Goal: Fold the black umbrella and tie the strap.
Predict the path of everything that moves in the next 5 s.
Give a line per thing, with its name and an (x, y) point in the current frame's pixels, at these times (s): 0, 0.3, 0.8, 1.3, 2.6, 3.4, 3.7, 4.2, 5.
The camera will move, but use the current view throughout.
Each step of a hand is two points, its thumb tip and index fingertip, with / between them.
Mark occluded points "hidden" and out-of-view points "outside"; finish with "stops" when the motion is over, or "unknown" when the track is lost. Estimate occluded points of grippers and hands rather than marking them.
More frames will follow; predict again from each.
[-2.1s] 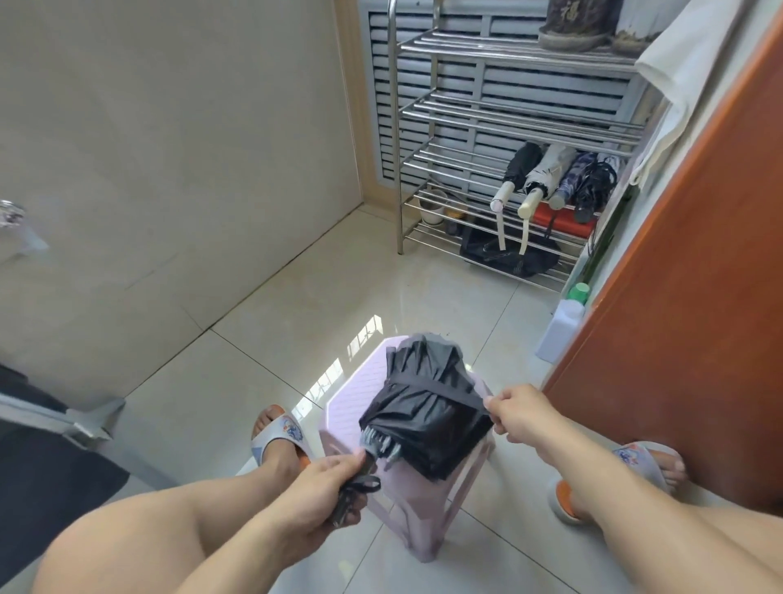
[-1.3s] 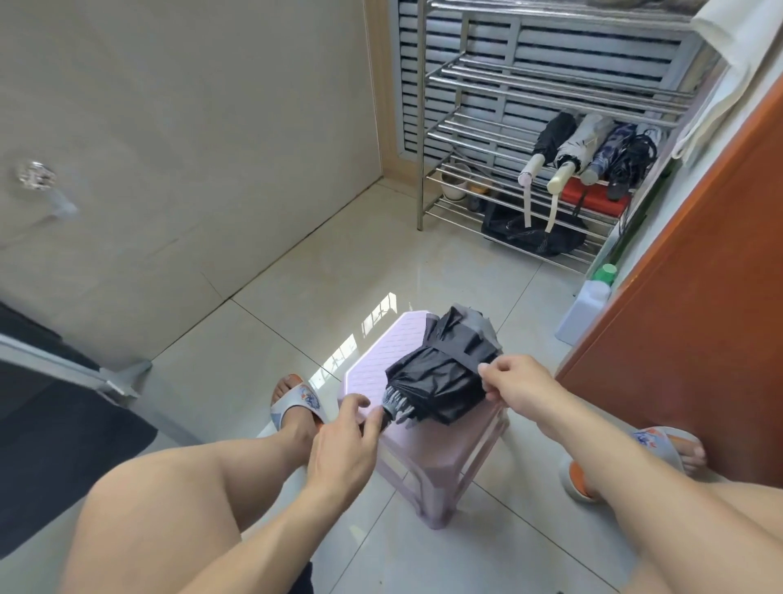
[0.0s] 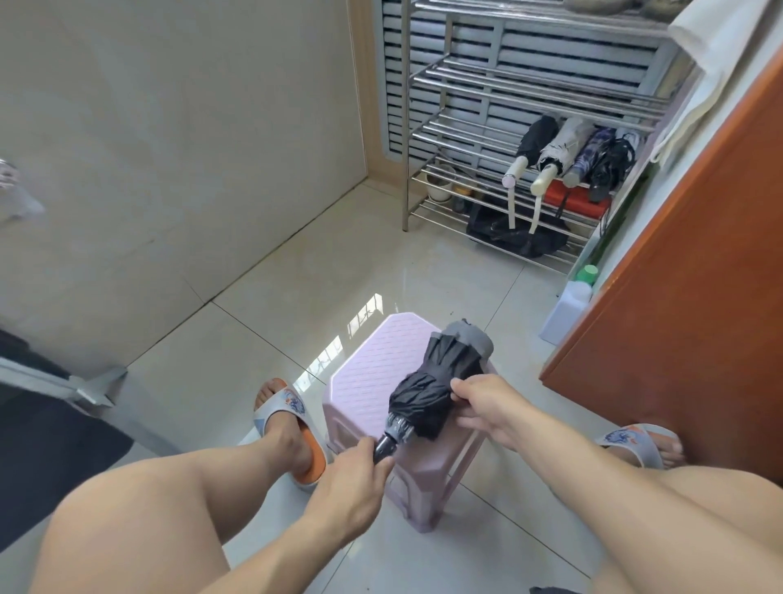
black folding umbrella with grey trim and silver handle: (428, 392) (416, 388) (428, 392) (418, 381) (406, 389) (393, 388) (397, 382) (399, 381) (426, 398)
left hand: (388, 449)/(379, 452) (373, 435)/(376, 445) (378, 445)/(375, 426) (394, 424)/(372, 428) (384, 425)/(378, 452) (348, 405)/(343, 389) (383, 396)/(376, 381) (374, 387)/(373, 391) (376, 393)/(400, 390)
right hand: (451, 382)/(451, 388) (446, 365)/(449, 378) (445, 370)/(444, 378) (431, 351)/(432, 355) (420, 375)/(429, 382) (440, 393)/(440, 370) (454, 392)/(449, 372) (451, 376)/(457, 366) (467, 437)/(472, 391)

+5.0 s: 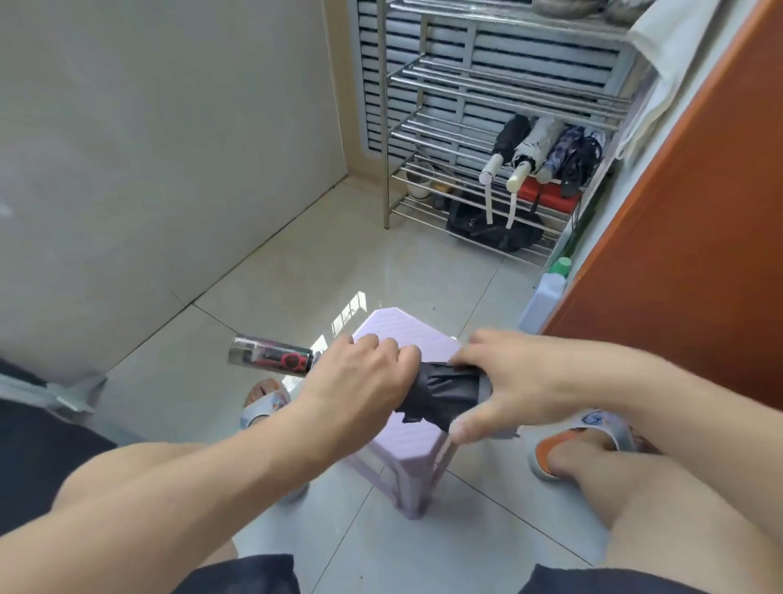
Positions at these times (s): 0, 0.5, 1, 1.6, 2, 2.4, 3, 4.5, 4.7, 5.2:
black folding umbrella with grey trim and silver handle: (414, 387) (410, 388) (396, 383) (392, 379) (387, 388) stops
left hand: (366, 384)/(388, 380) (379, 411)/(391, 403) (351, 406)/(346, 393) (362, 379)/(358, 366) (371, 396)/(375, 362) (367, 396)/(369, 386) (368, 384)/(357, 380) (360, 375)/(359, 376) (361, 382)/(364, 375) (357, 381)/(358, 384)
right hand: (453, 421)/(457, 378) (472, 392)/(454, 375) (479, 364)/(464, 360) (466, 394)/(461, 369) (430, 397)/(431, 357) (439, 378)/(437, 371) (440, 374)/(442, 376) (435, 375)/(438, 369) (455, 369)/(446, 370) (450, 380)/(445, 376)

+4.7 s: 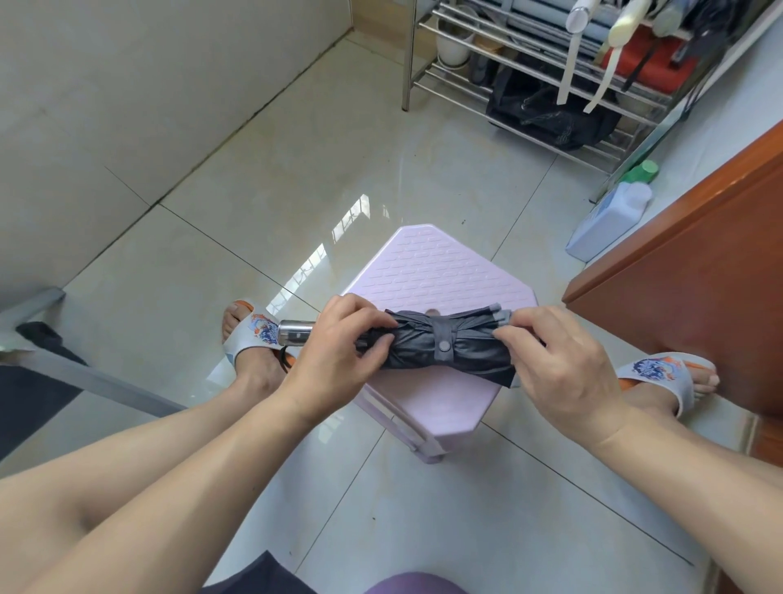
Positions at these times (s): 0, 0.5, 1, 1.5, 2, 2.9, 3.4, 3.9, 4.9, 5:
black folding umbrella with grey trim and silver handle: (418, 340) (421, 343) (423, 347) (423, 352) (423, 353) (424, 351) (426, 350) (425, 352) (420, 366) (420, 367)
left hand: (386, 334)/(390, 325) (380, 333)/(382, 337) (386, 325)/(397, 319) (377, 324)/(379, 329) (367, 330)/(374, 348) (383, 330)/(387, 335) (381, 327)/(387, 332) (387, 333)/(393, 331) (379, 347)/(380, 343) (379, 346)/(389, 338)
right hand: (524, 325)/(509, 324) (512, 338)/(509, 334) (500, 341)/(493, 331) (503, 340)/(501, 343) (506, 342)/(505, 344) (492, 317)/(485, 321) (517, 325)/(510, 321) (509, 332)/(514, 331) (504, 367)/(512, 361) (518, 358)/(525, 368)

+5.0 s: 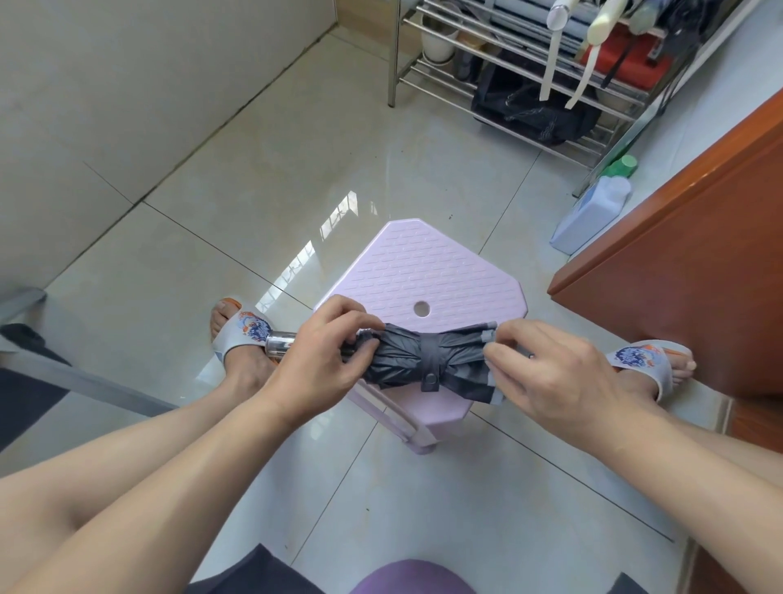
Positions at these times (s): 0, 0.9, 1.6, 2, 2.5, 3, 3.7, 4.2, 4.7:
left hand: (369, 339)/(379, 330) (372, 335)/(377, 331) (374, 342)/(377, 340) (388, 349)/(387, 344) (393, 349)/(386, 339) (382, 346)/(383, 338) (384, 345)/(386, 338) (387, 342)/(391, 334) (401, 361)/(396, 339)
right hand: (503, 347)/(510, 356) (499, 345)/(502, 343) (497, 333)/(498, 334) (490, 348)/(482, 340) (459, 367)/(469, 362) (499, 349)/(503, 344) (511, 334)/(498, 336) (447, 373)/(460, 350) (467, 295)/(466, 302)

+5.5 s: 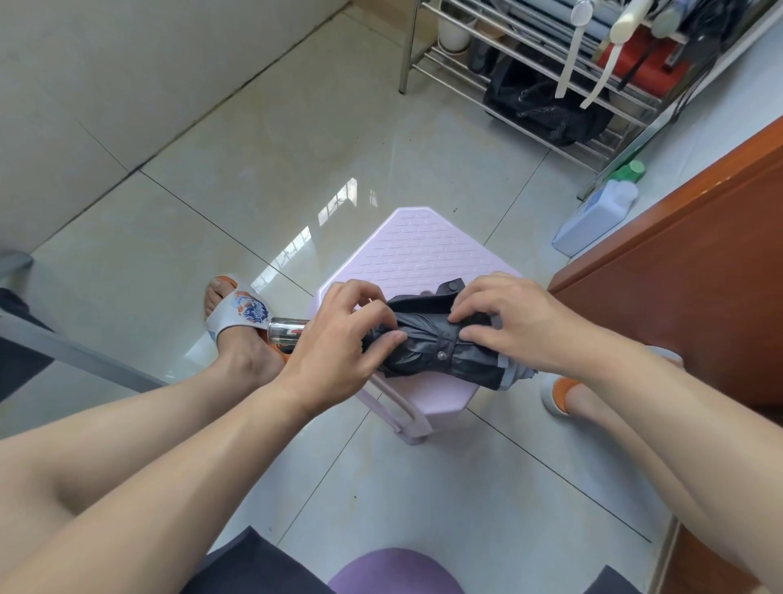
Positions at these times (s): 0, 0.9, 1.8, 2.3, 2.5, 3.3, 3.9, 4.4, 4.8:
left hand: (403, 333)/(390, 329) (401, 332)/(411, 336) (391, 350)/(402, 355) (399, 351)/(400, 359) (402, 352)/(402, 358) (394, 354)/(401, 362) (400, 352)/(397, 362) stops
right hand: (460, 332)/(449, 318) (503, 335)/(484, 341) (454, 299)/(460, 289) (448, 267)/(441, 267) (455, 261)/(456, 269) (451, 273)/(446, 252) (476, 283)/(467, 277) (455, 262)/(460, 275) (442, 267)/(454, 255)

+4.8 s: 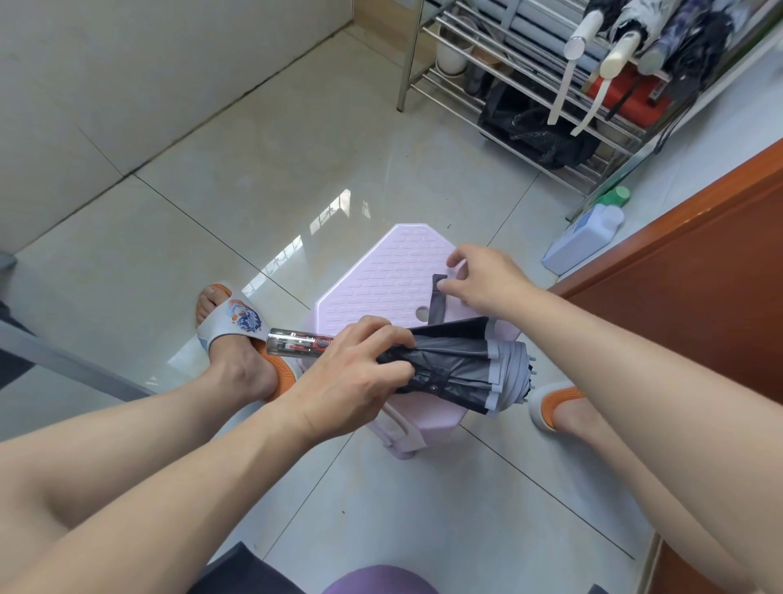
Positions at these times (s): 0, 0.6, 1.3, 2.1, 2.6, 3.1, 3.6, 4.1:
black folding umbrella with grey trim and silver handle: (426, 360) (421, 358) (423, 356) (425, 348) (423, 345) (426, 348) (416, 371) (412, 385)
left hand: (399, 366)/(398, 374) (401, 367)/(402, 368) (403, 363)/(406, 361) (404, 355)/(407, 349) (404, 346)/(406, 338) (406, 352)/(410, 345) (393, 388)/(398, 384) (382, 381)/(374, 365)
right hand: (438, 284)/(450, 272) (446, 352)/(436, 333) (445, 366)/(451, 383) (448, 357)/(441, 363) (453, 349)/(440, 356) (445, 356)/(439, 362) (480, 357)/(484, 351) (500, 383)/(506, 388)

